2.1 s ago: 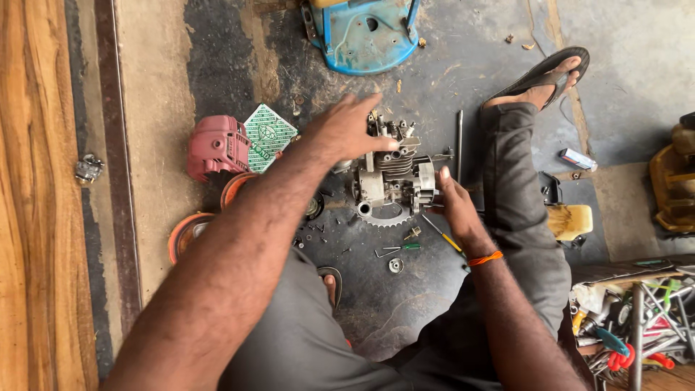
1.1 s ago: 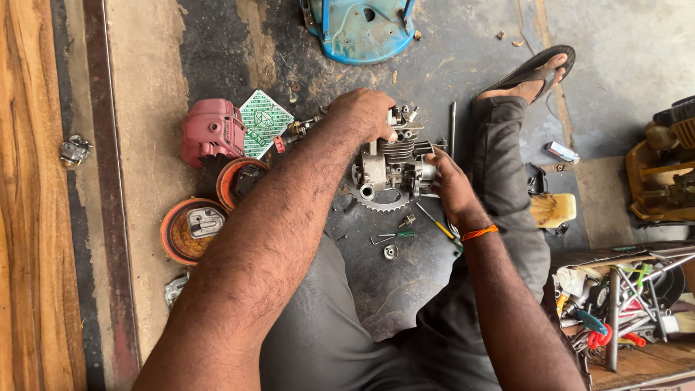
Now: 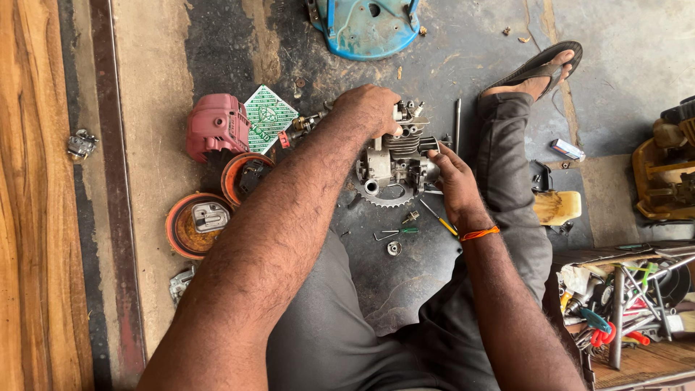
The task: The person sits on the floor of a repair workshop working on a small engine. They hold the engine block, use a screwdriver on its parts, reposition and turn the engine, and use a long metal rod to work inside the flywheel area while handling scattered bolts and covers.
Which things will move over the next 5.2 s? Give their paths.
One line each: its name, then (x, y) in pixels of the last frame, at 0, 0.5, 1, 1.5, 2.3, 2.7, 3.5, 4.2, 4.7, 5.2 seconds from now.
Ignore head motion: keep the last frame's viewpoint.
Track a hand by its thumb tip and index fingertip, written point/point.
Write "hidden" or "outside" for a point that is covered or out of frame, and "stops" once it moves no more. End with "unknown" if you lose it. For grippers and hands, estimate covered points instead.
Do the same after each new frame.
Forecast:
small metal engine block: (395, 155) (395, 155) (396, 155) (399, 159) (395, 161) (396, 152) (393, 143) (387, 144) stops
green-handled screwdriver: (403, 231) (403, 231) (403, 231) (403, 231) (403, 231) (407, 228) (430, 157) (414, 142) (408, 145) (412, 150)
left hand: (398, 135)/(393, 100) (395, 133)/(389, 103) (395, 137)/(391, 100) (407, 133)/(395, 103) (405, 136)/(391, 107) (391, 125)/(386, 104) (383, 119)/(388, 85) (388, 123)/(385, 83) (382, 125)/(380, 85) (381, 126)/(379, 85)
right hand: (433, 153)/(432, 143) (430, 157)/(430, 143) (399, 227)/(401, 218) (407, 225)/(408, 226) (413, 232)/(408, 224) (415, 225)/(418, 221) (430, 158)/(441, 152) (407, 139)/(421, 142) (397, 144)/(412, 148) (398, 145)/(408, 141)

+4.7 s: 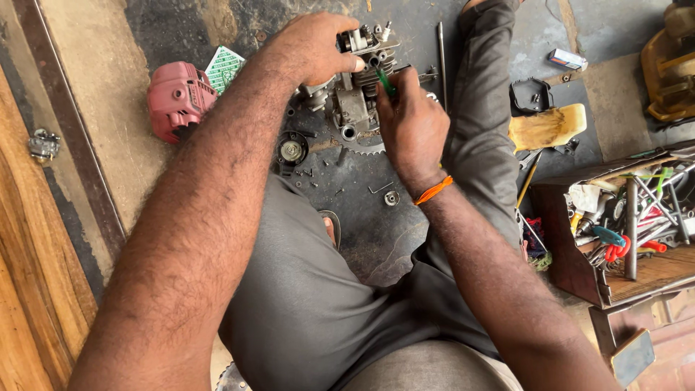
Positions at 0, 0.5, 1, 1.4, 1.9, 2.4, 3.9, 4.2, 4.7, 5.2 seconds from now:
small metal engine block: (366, 89) (366, 92) (363, 94) (372, 91) (373, 89) (377, 89) (382, 97) (383, 95) (364, 112) (348, 115)
green-handled screwdriver: (383, 79) (387, 83) (380, 88) (395, 103) (395, 178) (393, 172) (427, 136) (424, 135) hidden hidden
left hand: (361, 69)/(352, 24) (359, 71)/(351, 24) (365, 75)/(353, 30) (363, 73)/(356, 26) (351, 64)/(344, 27) (364, 60)/(355, 25) (375, 69)/(363, 30) (375, 68)/(363, 31) (354, 90)/(342, 45) (340, 94)/(326, 53)
right hand: (379, 87)/(396, 89) (380, 87)/(390, 81) (373, 95)/(384, 92) (390, 110)/(402, 107) (386, 176)/(387, 178) (405, 180)/(396, 169) (421, 130)/(425, 135) (417, 129)/(429, 137) (376, 196)/(375, 189) (378, 205)/(378, 203)

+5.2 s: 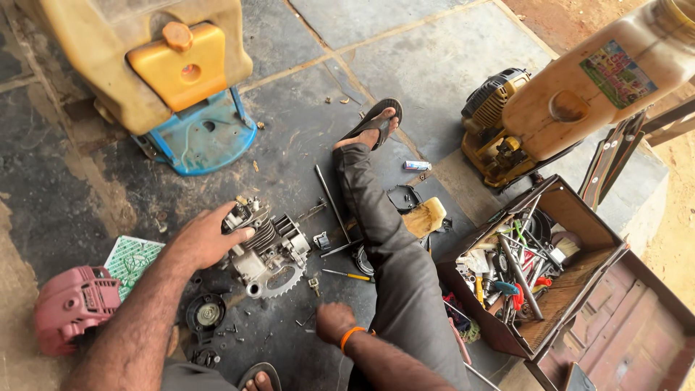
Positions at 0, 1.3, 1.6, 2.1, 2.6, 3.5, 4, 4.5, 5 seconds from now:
small metal engine block: (266, 247) (280, 244) (276, 243) (275, 244) (279, 239) (295, 227) (295, 225) (293, 227) (286, 233)
left hand: (252, 233)/(231, 201) (279, 224)/(262, 191) (275, 222)/(257, 190) (273, 225)/(255, 192) (280, 218)/(255, 187) (304, 202)/(265, 177) (302, 203)/(266, 173) (299, 206)/(261, 174) (289, 204)/(260, 186)
right hand: (322, 319)/(322, 316) (333, 241)/(328, 257) (324, 232)/(314, 238) (322, 244)/(315, 240) (360, 303)/(365, 299) (406, 374)/(379, 359) (414, 375)/(405, 375) outside/(384, 375) (341, 217)/(345, 216)

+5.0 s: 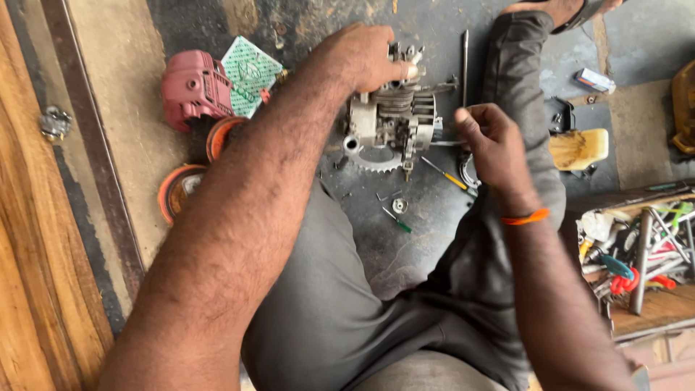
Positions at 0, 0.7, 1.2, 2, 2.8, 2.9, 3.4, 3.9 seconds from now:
small metal engine block: (392, 109) (379, 118) (387, 115) (402, 107) (394, 114) (394, 115) (387, 121) (381, 122)
left hand: (411, 76)/(385, 42) (384, 82)/(376, 52) (398, 80)/(390, 50) (413, 77)/(402, 42) (405, 87)/(396, 48) (405, 87)/(396, 49) (390, 93)/(385, 56) (383, 98)/(381, 60)
right hand: (458, 116)/(461, 117) (428, 129)/(417, 117) (427, 114)/(419, 114) (449, 98)/(431, 121) (441, 107)/(426, 120) (437, 107)/(424, 124) (431, 116)/(419, 120) (418, 125)/(412, 118)

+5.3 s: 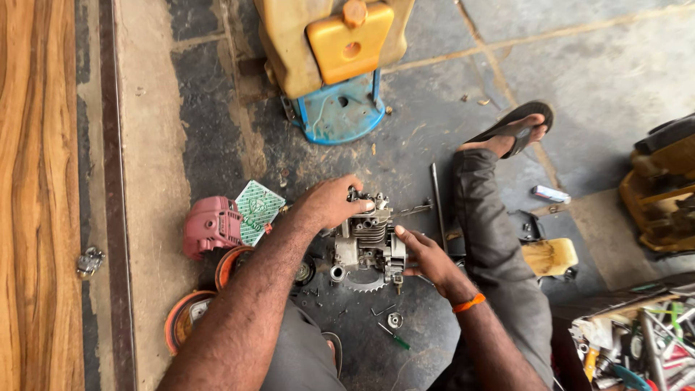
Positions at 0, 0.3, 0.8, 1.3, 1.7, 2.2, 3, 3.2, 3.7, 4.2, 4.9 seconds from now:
small metal engine block: (368, 241) (365, 245) (370, 247) (374, 239) (376, 238) (372, 242) (373, 231) (374, 230) (376, 229) (379, 229) (391, 222)
left hand: (370, 208)/(356, 191) (368, 221)/(355, 196) (374, 226)/(360, 196) (379, 214)/(365, 188) (377, 214)/(366, 187) (372, 217)/(360, 190) (373, 205)/(364, 179) (374, 203)/(363, 174) (377, 200)/(365, 172) (389, 212)/(385, 166) (403, 200)/(397, 165)
right hand: (401, 230)/(397, 235) (397, 251)/(401, 229) (403, 250)/(401, 232) (406, 243)/(404, 230) (419, 237)/(412, 227) (394, 222)/(392, 220) (414, 244)/(410, 236) (409, 242)/(411, 234) (409, 244)/(408, 230) (421, 222)/(411, 225) (427, 217)/(422, 221)

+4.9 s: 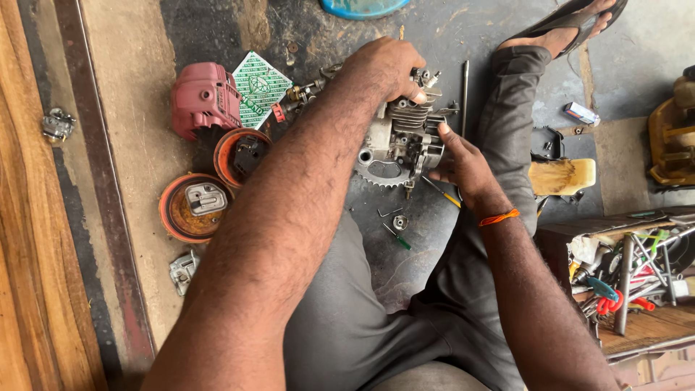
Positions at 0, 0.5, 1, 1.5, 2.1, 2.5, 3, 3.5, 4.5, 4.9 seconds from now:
small metal engine block: (403, 129) (403, 134) (399, 135) (400, 143) (402, 143) (401, 145) (401, 138) (396, 142) (406, 138) (407, 139)
left hand: (423, 104)/(421, 63) (453, 76)/(397, 75) (419, 80)/(393, 106) (395, 124)/(369, 107) (378, 116)/(354, 114) (385, 102)/(370, 105) (401, 95)/(383, 85) (410, 99)/(410, 86) (413, 86)/(419, 77) (418, 95)/(422, 82)
right hand: (445, 127)/(433, 133) (438, 134)/(423, 138) (394, 177)/(437, 147) (406, 192)/(450, 169) (454, 166)/(439, 151) (419, 199)/(422, 168) (391, 208)/(413, 171) (369, 221)/(397, 175) (383, 231)/(389, 228) (391, 237)/(392, 236)

